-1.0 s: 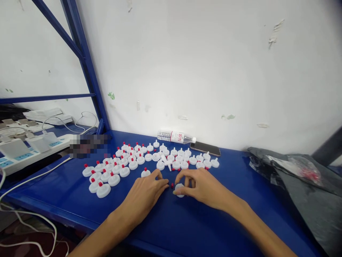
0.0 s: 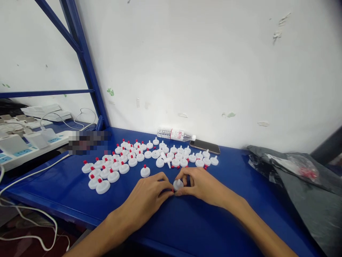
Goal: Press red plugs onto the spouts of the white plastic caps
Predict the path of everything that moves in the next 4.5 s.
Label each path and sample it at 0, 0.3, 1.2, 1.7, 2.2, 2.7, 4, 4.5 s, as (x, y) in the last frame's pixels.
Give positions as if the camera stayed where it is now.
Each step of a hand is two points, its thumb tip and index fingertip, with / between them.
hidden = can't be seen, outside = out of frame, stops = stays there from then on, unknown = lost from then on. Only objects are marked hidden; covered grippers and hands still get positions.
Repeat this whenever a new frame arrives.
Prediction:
white plastic spout cap: (178, 186) (173, 191) (167, 191) (140, 177) (141, 177) hidden (135, 174) (135, 174)
white plastic spout cap: hidden hidden (199, 163) (199, 163) (180, 184) (181, 183) (171, 186) (161, 186)
small red plug: (174, 191) (172, 184) (168, 185) hidden hidden hidden (134, 169) (134, 169)
small red plug: hidden hidden hidden hidden hidden (192, 171) (171, 179) (160, 177)
left hand: (170, 189)/(174, 191) (172, 186)/(176, 185) (167, 187)/(169, 189) (139, 172)/(141, 176) (140, 172)/(145, 169) (158, 180)/(162, 178) (165, 182)/(171, 183) (160, 178)/(159, 186)
right hand: (175, 195)/(178, 186) (170, 200)/(178, 191) (171, 198)/(172, 183) (201, 158)/(201, 160) (178, 178)/(181, 181) (197, 170)/(197, 172) (181, 176)/(178, 174) (208, 156)/(207, 157)

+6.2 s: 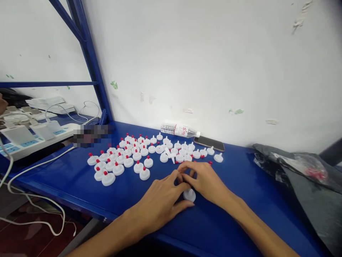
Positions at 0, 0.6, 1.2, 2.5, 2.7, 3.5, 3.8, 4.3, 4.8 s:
white plastic spout cap: (189, 195) (177, 179) (170, 181) (177, 178) (176, 179) (173, 179) (173, 180) (177, 183) (166, 175)
small red plug: hidden hidden hidden hidden (209, 164) (187, 169) (179, 176) (178, 175) (166, 168)
left hand: (189, 203)/(191, 191) (178, 183)/(179, 179) (184, 204)/(189, 205) (178, 183)/(181, 174) (176, 184)/(180, 169) (173, 182)/(177, 167) (173, 184)/(178, 168) (179, 188)/(180, 185) (180, 203)/(182, 201)
right hand: (182, 174)/(177, 174) (180, 171)/(178, 175) (176, 181)/(171, 172) (189, 166)/(185, 166) (212, 158)/(210, 158) (188, 169)/(189, 170) (181, 176)/(180, 177) (179, 177)/(178, 176) (180, 186)/(177, 176)

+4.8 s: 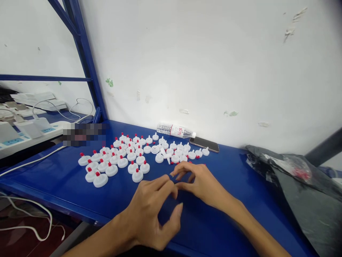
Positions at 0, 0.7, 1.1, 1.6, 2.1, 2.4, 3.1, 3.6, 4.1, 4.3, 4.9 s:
white plastic spout cap: (161, 175) (150, 167) stops
white plastic spout cap: (192, 155) (192, 155) (194, 159) (177, 182) (175, 185) (175, 186) (172, 189) (175, 180) (156, 170) (153, 173) (153, 173)
white plastic spout cap: hidden hidden hidden (204, 151) (204, 151) (204, 151) (204, 151) (204, 151) (203, 151) (198, 157) (174, 178)
small red plug: (162, 168) (149, 161) stops
small red plug: hidden hidden hidden hidden (202, 166) (205, 164) (175, 186) (175, 174) (160, 169) (154, 167) (154, 167)
left hand: (175, 204)/(177, 202) (164, 177)/(162, 177) (167, 178)/(169, 174) (176, 187)/(179, 179) (173, 190)/(176, 185) (173, 191)/(176, 186) (171, 194)/(171, 191) (178, 197)/(178, 195) (169, 183)/(170, 183) (169, 182)/(171, 184) (175, 185)/(179, 169)
right hand: (175, 186)/(173, 177) (204, 152)/(200, 148) (197, 155)/(192, 153) (183, 169)/(181, 167) (205, 165)/(204, 166) (205, 161)/(206, 165) (176, 188)/(175, 189) (175, 177)/(172, 172) (207, 154)/(197, 146) (208, 159)/(196, 149) (195, 173)/(177, 170)

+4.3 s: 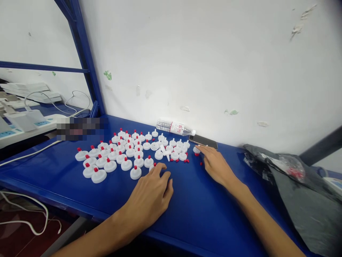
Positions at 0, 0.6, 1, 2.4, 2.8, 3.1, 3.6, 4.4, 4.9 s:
white plastic spout cap: (198, 154) (174, 175) (175, 178) (175, 179) (175, 182) (176, 181) (166, 175) (157, 166) (157, 166)
white plastic spout cap: (197, 149) (197, 149) (197, 149) (197, 149) (197, 149) (197, 149) (197, 149) (183, 165) (174, 180)
small red plug: (201, 163) (201, 164) (201, 164) (183, 171) (179, 176) (178, 177) (168, 173) (159, 162) (159, 162)
left hand: (169, 179)/(171, 181) (175, 182)/(179, 166) (174, 183)/(180, 170) (175, 184)/(179, 169) (174, 186)/(182, 170) (176, 187)/(180, 162) (180, 194)/(184, 189) (178, 183)/(178, 161) (176, 184)/(181, 175)
right hand: (207, 157)/(196, 146) (195, 171)/(177, 167) (201, 163)/(201, 163) (186, 173)/(181, 174) (181, 177)/(177, 181) (180, 175)/(179, 184) (189, 155)/(184, 155) (185, 165)/(183, 157) (199, 152)/(196, 147)

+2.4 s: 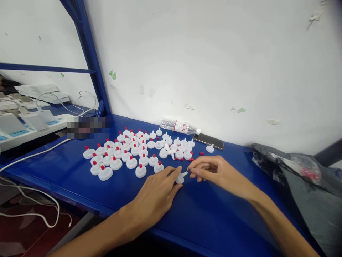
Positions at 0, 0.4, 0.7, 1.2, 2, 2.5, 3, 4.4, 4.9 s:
white plastic spout cap: (180, 178) (180, 180) (181, 180) (170, 174) (162, 163) stops
white plastic spout cap: (210, 148) (210, 148) (210, 148) (210, 148) (188, 163) (180, 179) (178, 179) (180, 184) (173, 176)
small red plug: (189, 170) (184, 175) (183, 176) (173, 171) (164, 159) stops
small red plug: (202, 153) (202, 153) (202, 153) (202, 153) (202, 153) (202, 153) (196, 151) (183, 174) (175, 171)
left hand: (180, 183)/(184, 168) (179, 185)/(187, 169) (181, 186)/(184, 161) (185, 193)/(190, 188) (183, 182)/(183, 160) (181, 183)/(186, 174) (181, 183)/(185, 174) (184, 188)/(186, 171) (171, 180)/(179, 168)
right hand: (191, 172)/(186, 173) (186, 176)/(182, 180) (185, 174)/(184, 183) (194, 153)/(189, 154) (190, 164)/(188, 156) (205, 150)/(201, 146) (197, 151)/(196, 154) (192, 164)/(192, 158) (194, 152)/(192, 149)

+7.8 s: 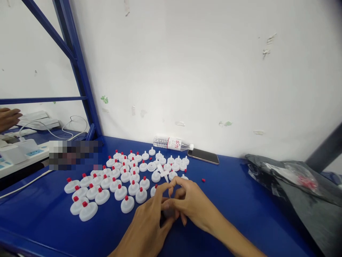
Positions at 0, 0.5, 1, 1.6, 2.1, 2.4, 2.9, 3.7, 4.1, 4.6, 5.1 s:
white plastic spout cap: (168, 210) (161, 203) (159, 202) (158, 201) (158, 201) (158, 201) (158, 201) hidden hidden hidden hidden
white plastic spout cap: (185, 178) (184, 181) (171, 210) (177, 215) (176, 214) (176, 212) (186, 203) stops
white plastic spout cap: hidden (174, 176) (174, 176) (174, 176) (174, 176) (174, 176) (174, 176) (169, 197) (174, 206) stops
small red plug: hidden (189, 203) (186, 198) (183, 193) (177, 204) (180, 204) (188, 196) (187, 196) (187, 196) (187, 196) hidden
small red plug: hidden hidden hidden hidden hidden hidden hidden hidden (203, 180) (194, 171) (173, 197)
left hand: (169, 211)/(175, 189) (158, 205)/(168, 185) (177, 212)/(177, 192) (184, 221)/(184, 211) (182, 219)/(179, 197) (181, 215)/(177, 187) (177, 214)/(179, 192) (174, 207)/(167, 176) (176, 212)/(176, 188) (177, 212)/(178, 189) (176, 212)/(173, 180)
right hand: (158, 203)/(169, 197) (182, 174)/(181, 173) (176, 210)/(175, 205) (183, 194)/(181, 195) (178, 211)/(176, 206) (179, 213)/(177, 206) (184, 194)/(181, 183) (184, 186)/(168, 183) (198, 169)/(199, 168) (196, 166)/(192, 166) (174, 201)/(173, 197)

